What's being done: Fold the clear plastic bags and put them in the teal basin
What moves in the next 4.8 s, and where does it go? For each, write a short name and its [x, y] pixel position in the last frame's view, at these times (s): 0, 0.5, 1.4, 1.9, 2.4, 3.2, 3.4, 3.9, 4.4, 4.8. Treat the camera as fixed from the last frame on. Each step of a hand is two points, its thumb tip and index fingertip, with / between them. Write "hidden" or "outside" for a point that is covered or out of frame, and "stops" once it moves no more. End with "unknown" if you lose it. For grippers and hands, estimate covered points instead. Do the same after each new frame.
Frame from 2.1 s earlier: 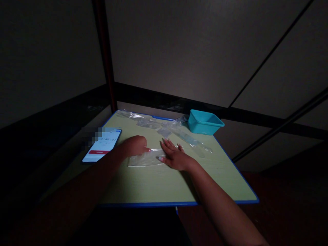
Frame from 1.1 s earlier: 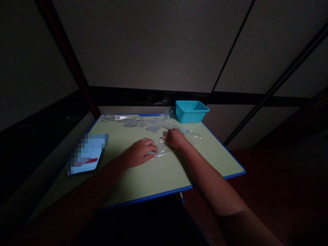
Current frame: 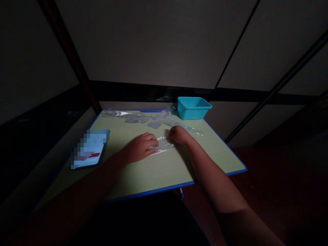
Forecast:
clear plastic bag: [156, 146] [146, 149] [144, 152] [143, 150] [141, 146] [146, 146] [147, 147] [148, 145] [151, 145] [154, 145]
left hand: [158, 151]/[159, 149] [145, 137]/[141, 136] [141, 148]/[141, 144] [142, 146]/[144, 143] [141, 138]/[142, 134] unknown
right hand: [169, 136]/[169, 137] [169, 130]/[171, 130] [158, 136]/[156, 140] [155, 144]/[158, 148] [151, 153]/[148, 153] [153, 144]/[153, 147] [153, 141]/[153, 146] [150, 152]/[153, 143] [156, 142]/[161, 144] [158, 137]/[163, 143]

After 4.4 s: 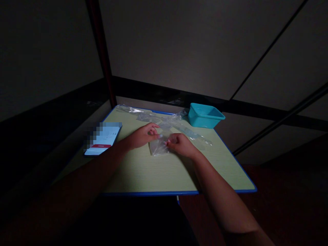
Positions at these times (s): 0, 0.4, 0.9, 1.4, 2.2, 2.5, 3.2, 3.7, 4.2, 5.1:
clear plastic bag: [159, 146] [162, 146] [166, 148] [167, 146] [168, 143] [167, 142] [167, 140] [165, 145] [163, 143] [167, 143]
left hand: [160, 136]/[160, 129] [163, 147]/[165, 138] [163, 149]/[167, 137] [163, 146]/[167, 138] [161, 146]/[165, 139] [163, 149]/[165, 140] [162, 147]/[164, 144] [162, 147]/[164, 146] [162, 147]/[163, 137] [168, 157]/[166, 158]
right hand: [165, 144]/[170, 146] [167, 139]/[171, 146] [171, 141]/[174, 148] [173, 138]/[178, 145] [174, 134]/[175, 136] [171, 133]/[171, 135] [174, 129]/[175, 128] [164, 138]/[162, 133] [163, 141]/[160, 131] [171, 138]/[167, 130]

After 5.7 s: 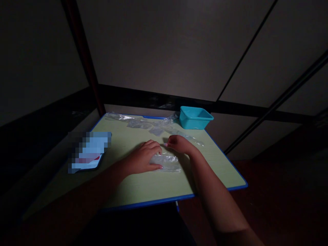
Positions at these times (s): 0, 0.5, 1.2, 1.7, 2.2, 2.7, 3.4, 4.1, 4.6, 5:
clear plastic bag: [164, 162] [164, 163] [164, 159] [164, 157] [163, 155] [161, 156] [160, 159] stops
left hand: [161, 166]/[161, 156] [161, 172]/[165, 153] [161, 173]/[165, 148] [160, 173]/[168, 155] [161, 171]/[171, 161] [161, 171]/[169, 162] [143, 160]/[156, 156] [154, 164]/[148, 165] [160, 162]/[156, 167] [160, 153]/[158, 160]
right hand: [166, 145]/[169, 146] [175, 160]/[176, 158] [173, 150]/[170, 148] [169, 147]/[168, 147] [172, 137]/[173, 138] [163, 141]/[164, 151] stops

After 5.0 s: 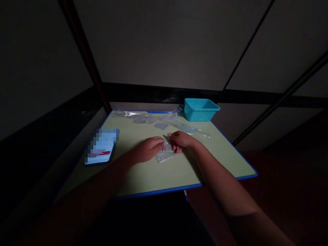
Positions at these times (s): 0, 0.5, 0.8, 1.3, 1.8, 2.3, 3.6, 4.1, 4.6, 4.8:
left hand: [165, 146]/[164, 152] [166, 156]/[160, 161] [165, 151]/[163, 152] [166, 156]/[165, 155] [161, 160]/[156, 148] [162, 159]/[155, 151] [162, 163]/[155, 151] [162, 163]/[156, 150] [163, 163]/[155, 150] [164, 153]/[158, 151]
right hand: [167, 135]/[170, 144] [166, 135]/[170, 144] [166, 135]/[170, 144] [166, 135]/[170, 144] [167, 135]/[169, 143] [166, 135]/[167, 144] [169, 140]/[179, 151] [162, 136]/[163, 142] [174, 129]/[176, 137] [173, 127]/[175, 135]

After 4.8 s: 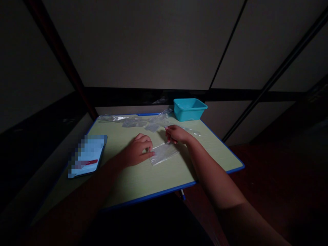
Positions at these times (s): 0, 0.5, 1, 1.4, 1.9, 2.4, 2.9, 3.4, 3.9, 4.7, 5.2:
clear plastic bag: [162, 153] [162, 154] [162, 154] [162, 154] [163, 153] [162, 154] [160, 154] [161, 155] [160, 153] [158, 154] [156, 156]
left hand: [155, 155]/[149, 154] [155, 156]/[148, 164] [153, 151]/[148, 160] [153, 152]/[148, 160] [153, 155]/[145, 163] [153, 152]/[150, 158] [150, 142]/[149, 149] [145, 137]/[148, 146] [155, 145]/[153, 156] [152, 137]/[147, 152] [153, 138]/[149, 151]
right hand: [164, 128]/[166, 136] [159, 134]/[161, 141] [158, 134]/[161, 141] [159, 134]/[161, 141] [158, 135]/[162, 141] [158, 135]/[161, 141] [155, 143]/[159, 150] [155, 141]/[159, 151] [155, 142]/[161, 150] [163, 150]/[160, 153] [158, 155]/[156, 158]

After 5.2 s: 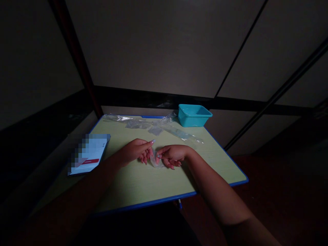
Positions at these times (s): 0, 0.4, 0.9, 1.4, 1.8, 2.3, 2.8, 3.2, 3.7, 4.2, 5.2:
clear plastic bag: [158, 160] [158, 157] [147, 158] [146, 159] [149, 160] [150, 158] [151, 154] [152, 161] [154, 145] stops
left hand: [156, 141]/[151, 155] [154, 136]/[148, 151] [145, 129]/[142, 148] [148, 130]/[145, 149] [150, 133]/[150, 151] [149, 132]/[152, 153] [141, 126]/[142, 142] [146, 131]/[146, 146] [154, 138]/[157, 138] [156, 145]/[162, 136] [141, 146]/[157, 134]
right hand: [160, 159]/[158, 162] [159, 146]/[161, 148] [152, 163]/[152, 164] [151, 167]/[145, 164] [152, 159]/[154, 162] [155, 142]/[153, 144] [154, 142]/[156, 140] [153, 148]/[156, 147] [158, 136]/[162, 137] [157, 134]/[157, 145] [156, 139]/[160, 143]

